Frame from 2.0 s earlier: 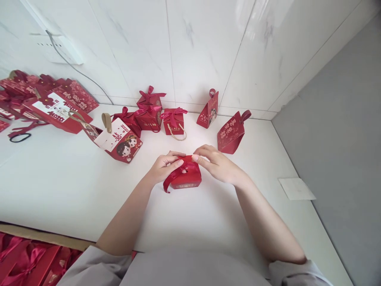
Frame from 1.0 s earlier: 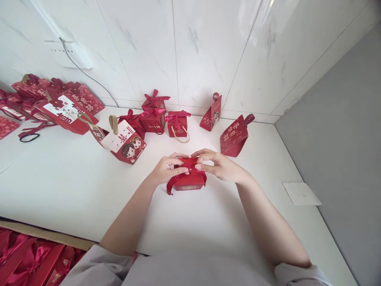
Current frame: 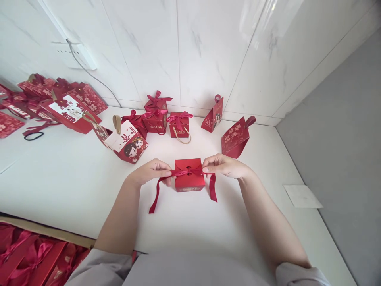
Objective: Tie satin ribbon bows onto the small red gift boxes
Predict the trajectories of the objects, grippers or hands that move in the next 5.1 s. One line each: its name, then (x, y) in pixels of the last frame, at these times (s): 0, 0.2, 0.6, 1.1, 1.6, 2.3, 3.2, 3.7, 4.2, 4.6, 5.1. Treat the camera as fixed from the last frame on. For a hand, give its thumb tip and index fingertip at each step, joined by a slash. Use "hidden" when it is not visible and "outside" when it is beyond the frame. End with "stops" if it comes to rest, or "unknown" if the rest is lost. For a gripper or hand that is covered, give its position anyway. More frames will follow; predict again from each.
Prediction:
left hand: (172, 174)/(172, 182) (166, 175)/(169, 182) (180, 183)/(179, 184) (191, 170)/(190, 175) (193, 174)/(194, 173) (194, 174)/(195, 177) (193, 174)/(188, 172) (192, 169)/(191, 171) stops
right hand: (204, 171)/(205, 174) (206, 167)/(209, 171) (208, 165)/(210, 169) (211, 169)/(212, 173) (201, 170)/(193, 168) (197, 174)/(191, 172) (199, 167)/(200, 169) (196, 177)/(194, 171) (194, 177)/(196, 176) (198, 174)/(193, 179) (192, 176)/(189, 170)

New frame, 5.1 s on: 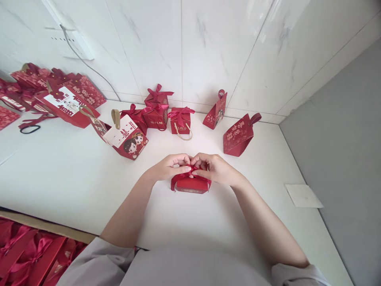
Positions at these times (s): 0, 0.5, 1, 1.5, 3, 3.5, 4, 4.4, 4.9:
left hand: (192, 168)/(192, 170) (190, 169)/(189, 171) (191, 174)/(186, 172) (187, 173)/(187, 174) (186, 172)/(188, 175) (186, 172)/(188, 176) (186, 171)/(189, 173) (186, 175)/(189, 177) (187, 174)/(190, 176)
right hand: (194, 174)/(191, 168) (197, 173)/(195, 175) (195, 173)/(191, 180) (195, 172)/(190, 173) (196, 168)/(196, 173) (196, 175)/(194, 176) (213, 161)/(217, 176) (245, 188)/(258, 214) (238, 189)/(241, 211)

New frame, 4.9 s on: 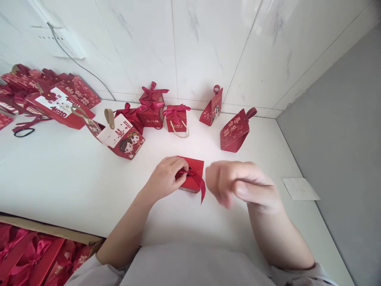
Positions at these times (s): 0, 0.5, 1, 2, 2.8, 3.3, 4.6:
red satin ribbon: (192, 173) (191, 174) (190, 173) (188, 172) (188, 170) (187, 165) (191, 168)
left hand: (182, 173)/(186, 174) (183, 173)/(186, 174) (183, 172)/(185, 172) (176, 167)/(179, 172) (180, 173)/(177, 176) (176, 167)/(176, 167) (183, 172)/(181, 169)
right hand: (228, 186)/(232, 207) (193, 169)/(189, 173) (190, 170)/(190, 174) (190, 169)/(194, 174) (198, 166)/(200, 172) (203, 166)/(202, 167) (198, 163)/(199, 167)

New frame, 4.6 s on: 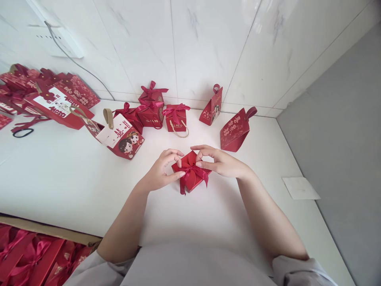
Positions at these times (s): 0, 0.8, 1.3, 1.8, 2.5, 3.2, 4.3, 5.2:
left hand: (183, 172)/(181, 169) (186, 176)/(181, 170) (185, 174)/(181, 172) (183, 166)/(183, 168) (184, 162)/(181, 172) (185, 177)/(179, 178) (181, 164)/(173, 174) (180, 169)/(178, 176)
right hand: (198, 163)/(198, 167) (196, 166)/(200, 172) (196, 165)/(200, 171) (196, 164)/(199, 171) (195, 168)/(199, 175) (195, 167)/(196, 174) (194, 166)/(199, 173) (196, 165)/(198, 171)

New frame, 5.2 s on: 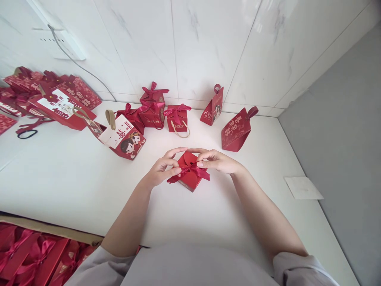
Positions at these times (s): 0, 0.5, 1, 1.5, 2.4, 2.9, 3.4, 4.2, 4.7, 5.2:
small red square gift box: (190, 172) (189, 169) (188, 168) (191, 169) (189, 167) (183, 158) (178, 161) (181, 161) stops
red satin ribbon: (189, 168) (188, 167) (188, 165) (191, 165) (188, 163) (181, 149) (179, 156) (182, 157) (183, 159) (184, 159)
left hand: (182, 169)/(180, 176) (179, 164)/(175, 172) (175, 163)/(172, 170) (180, 164)/(176, 172) (176, 162)/(172, 169) (171, 154)/(168, 163) (175, 157)/(162, 163) (178, 159)/(177, 156) stops
right hand: (198, 164)/(199, 171) (199, 160)/(204, 168) (199, 160)/(204, 168) (199, 157)/(208, 166) (203, 150)/(200, 152) (176, 181)/(170, 169) (192, 163)/(190, 172) (192, 154)/(196, 162) (201, 160)/(197, 162) (207, 164)/(205, 168)

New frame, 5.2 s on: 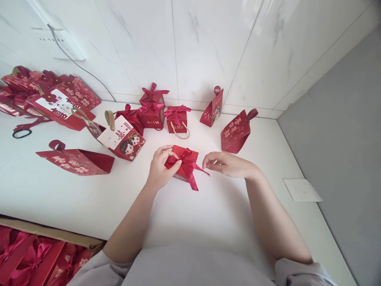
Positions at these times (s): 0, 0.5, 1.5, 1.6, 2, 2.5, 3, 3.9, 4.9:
left hand: (179, 161)/(177, 160) (173, 157)/(171, 167) (175, 158)/(174, 170) (176, 159)/(174, 171) (178, 161)/(172, 171) (177, 162)/(170, 171) (177, 161)/(170, 171) (175, 160)/(173, 174) (172, 158)/(175, 167)
right hand: (207, 165)/(205, 170) (191, 165)/(194, 176) (207, 161)/(207, 164) (204, 151)/(201, 153) (193, 158)/(196, 165) (195, 160)/(197, 166) (195, 160)/(198, 164) (193, 161)/(200, 172) (194, 159)/(194, 167)

